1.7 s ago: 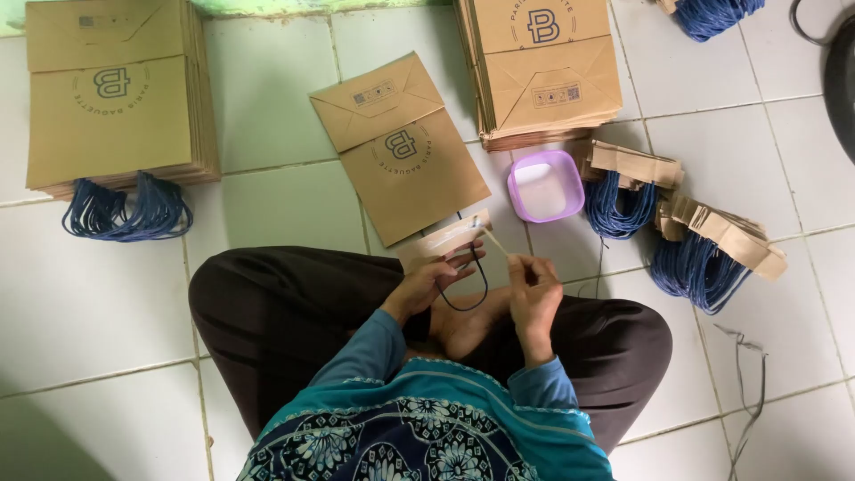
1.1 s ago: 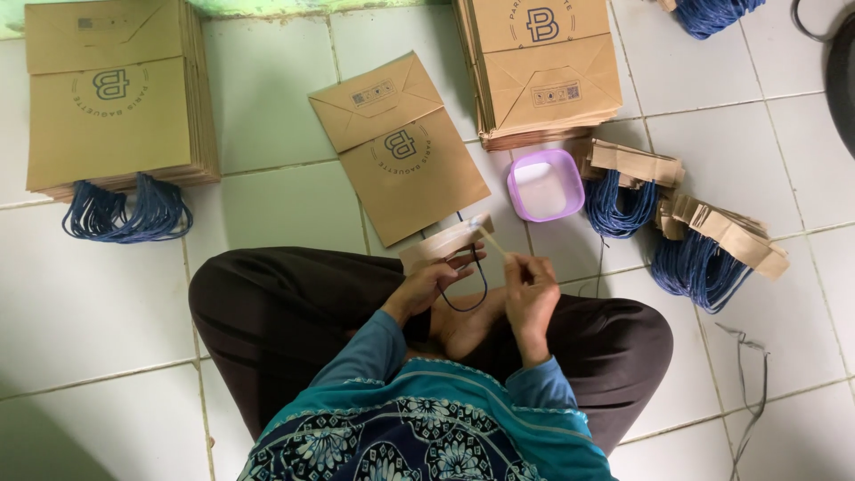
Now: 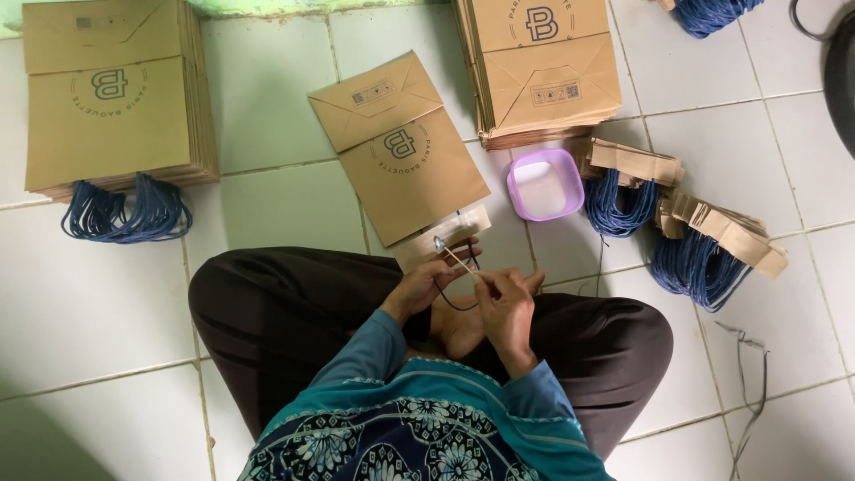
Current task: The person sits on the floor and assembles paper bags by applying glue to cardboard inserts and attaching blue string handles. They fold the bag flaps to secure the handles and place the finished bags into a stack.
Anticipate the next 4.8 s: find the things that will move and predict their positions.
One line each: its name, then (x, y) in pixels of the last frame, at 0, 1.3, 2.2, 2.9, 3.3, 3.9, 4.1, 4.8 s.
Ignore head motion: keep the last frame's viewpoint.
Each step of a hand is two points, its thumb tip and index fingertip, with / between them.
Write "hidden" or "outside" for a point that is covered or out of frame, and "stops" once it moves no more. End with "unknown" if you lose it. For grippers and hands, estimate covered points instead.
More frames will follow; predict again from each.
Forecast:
thin wooden glue applicator: (458, 261) (499, 245) (453, 263) (430, 266) (427, 264) (427, 267) (437, 261) (427, 270)
right hand: (477, 276)/(478, 272) (513, 264)/(515, 262) (468, 277)/(470, 272) (447, 284)/(447, 278) (443, 282)/(443, 275) (445, 278)/(445, 274) (455, 275)/(455, 268) (444, 281)/(443, 275)

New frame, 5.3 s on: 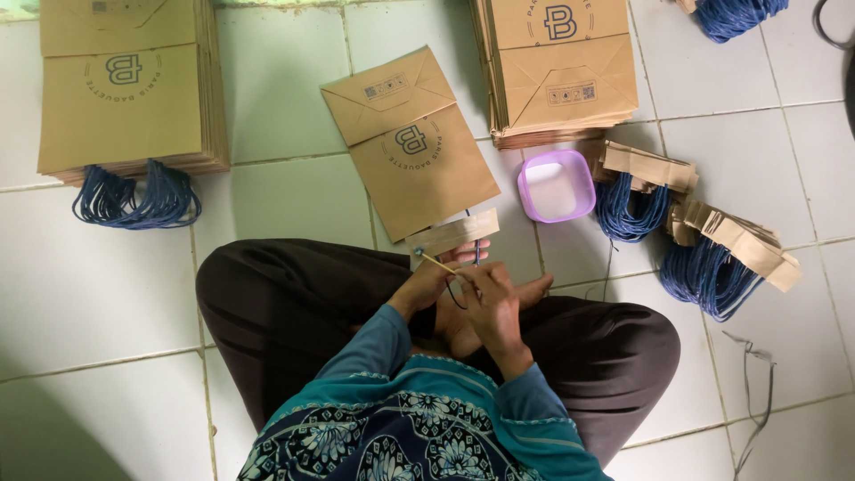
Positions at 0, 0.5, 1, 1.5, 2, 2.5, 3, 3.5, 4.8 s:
thin wooden glue applicator: (438, 263) (443, 264) (452, 261) (459, 256) (457, 261) (466, 256) (491, 254) (490, 242) (581, 196)
left hand: (475, 263)/(476, 264) (476, 257)/(476, 249) (468, 272)/(479, 231) (470, 269)/(483, 231) (463, 274)/(481, 233) (458, 276)/(481, 233) (463, 272)/(482, 233) (466, 274)/(485, 234) (455, 271)/(478, 236)
right hand: (459, 276)/(456, 271) (462, 273)/(465, 267) (474, 272)/(475, 265) (488, 261)/(520, 244) (477, 268)/(477, 259) (481, 264)/(490, 259) (498, 262)/(497, 257) (505, 262)/(508, 255) (585, 214)/(588, 212)

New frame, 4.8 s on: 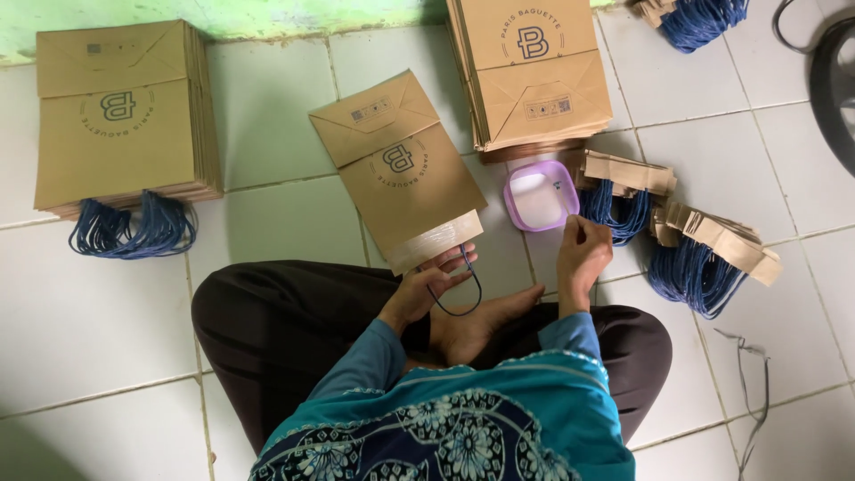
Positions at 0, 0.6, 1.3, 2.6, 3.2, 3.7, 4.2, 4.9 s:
blue string handle with cardboard strip: (438, 246) (467, 219) (485, 221) (433, 249) (433, 249) (432, 251) (422, 209) (418, 205)
left hand: (447, 281)/(467, 247) (463, 274)/(475, 263) (421, 220)/(416, 219) (419, 233)/(416, 230) (409, 252)/(414, 215) (395, 241)/(408, 213) (382, 218)/(394, 209) (379, 215)/(390, 210)
right hand: (570, 220)/(573, 218) (498, 247)/(495, 246) (514, 249)/(523, 245) (455, 246)/(459, 242) (454, 245)/(459, 241) (476, 225)/(467, 211) (445, 211)/(444, 209) (434, 211)/(444, 215)

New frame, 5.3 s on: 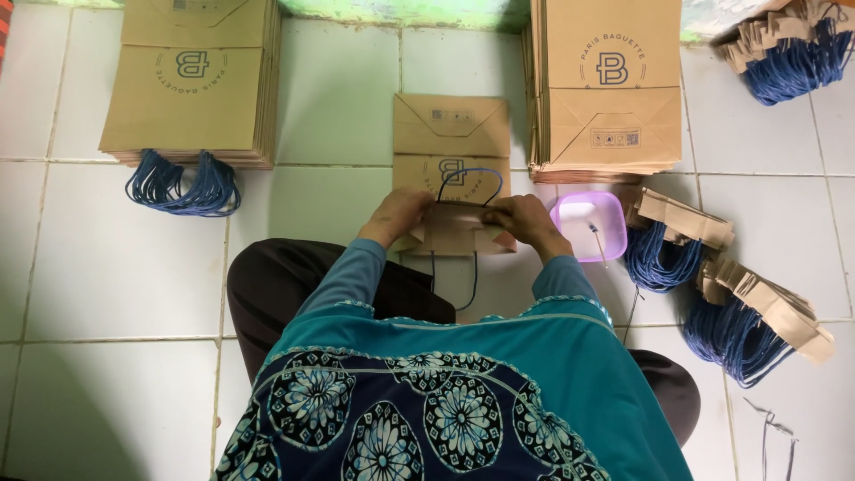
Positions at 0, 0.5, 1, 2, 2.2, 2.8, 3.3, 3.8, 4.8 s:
brown paper bag with logo: (452, 172) (460, 147) (460, 147) (462, 165) (462, 166) (461, 161) stops
blue string handle with cardboard strip: (462, 208) (463, 240) (463, 240) (463, 207) (464, 208) (465, 208) (461, 241) stops
left hand: (425, 208)/(433, 206) (422, 223)/(441, 206) (422, 220)/(443, 206) (420, 207)/(423, 209) (420, 208)/(426, 207) (444, 211)/(445, 209) (437, 238)/(446, 214) (454, 228)/(457, 197) (483, 240)/(501, 221)
right hand: (482, 215)/(493, 223) (495, 223)/(478, 209) (494, 223)/(478, 207) (495, 218)/(496, 218) (497, 219)/(495, 217) (475, 217)/(487, 215) (484, 246)/(467, 224) (454, 220)/(457, 190) (427, 270)/(427, 271)

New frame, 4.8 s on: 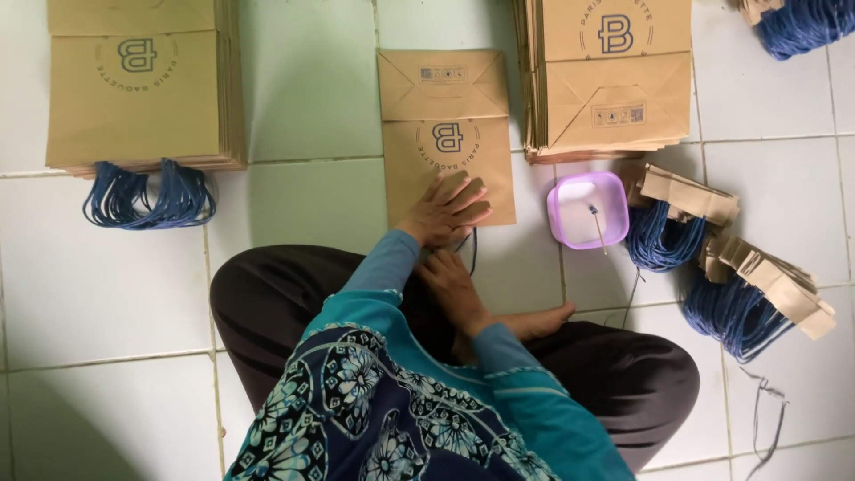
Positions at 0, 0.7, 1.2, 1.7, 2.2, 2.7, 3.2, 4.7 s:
brown paper bag with logo: (446, 138) (446, 138) (446, 138) (446, 138) (446, 138) (451, 148) (461, 170) (159, 85)
blue string handle with cardboard strip: (472, 247) (472, 247) (472, 247) (472, 247) (472, 247) (452, 274) (433, 303) outside
left hand: (473, 232)/(491, 211) (473, 218)/(484, 189) (452, 211)/(453, 182) (453, 212)/(455, 181) (453, 209)/(452, 179) (422, 219)/(406, 190) (410, 235)/(397, 210) outside
right hand: (415, 272)/(416, 273) (459, 231)/(473, 200) (450, 224)/(453, 192) (451, 225)/(452, 191) (451, 225)/(451, 191) (492, 227)/(500, 202) (511, 232)/(530, 207) (138, 102)/(177, 56)

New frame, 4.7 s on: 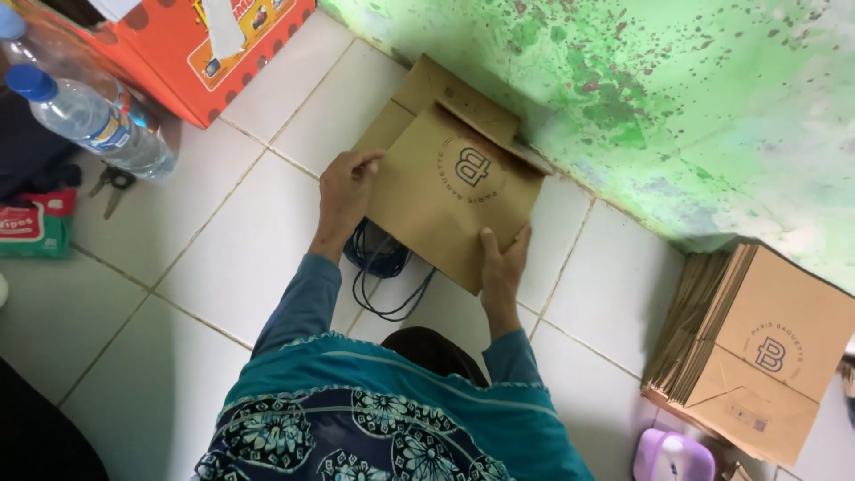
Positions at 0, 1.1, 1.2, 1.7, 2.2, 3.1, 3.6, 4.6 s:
brown paper bag with logo: (457, 191) (433, 145) stops
blue string handle with cardboard strip: (403, 265) (383, 221) (383, 220) hidden hidden hidden hidden hidden
brown paper bag with logo: (771, 353) (771, 353) (771, 353) (771, 353) (771, 353) (814, 375) (654, 393) (599, 384)
left hand: (376, 165)/(384, 155) (353, 159)/(349, 142) (354, 160)/(351, 140) (364, 138)/(347, 108) (647, 352)/(632, 329) (747, 416)/(733, 371) (599, 443)/(541, 405) (532, 384)/(505, 354)
right hand: (478, 224)/(514, 207) (449, 199)/(482, 185) (445, 196)/(484, 185) (493, 249)/(505, 244) (736, 460)/(751, 454) outside outside outside/(550, 467)

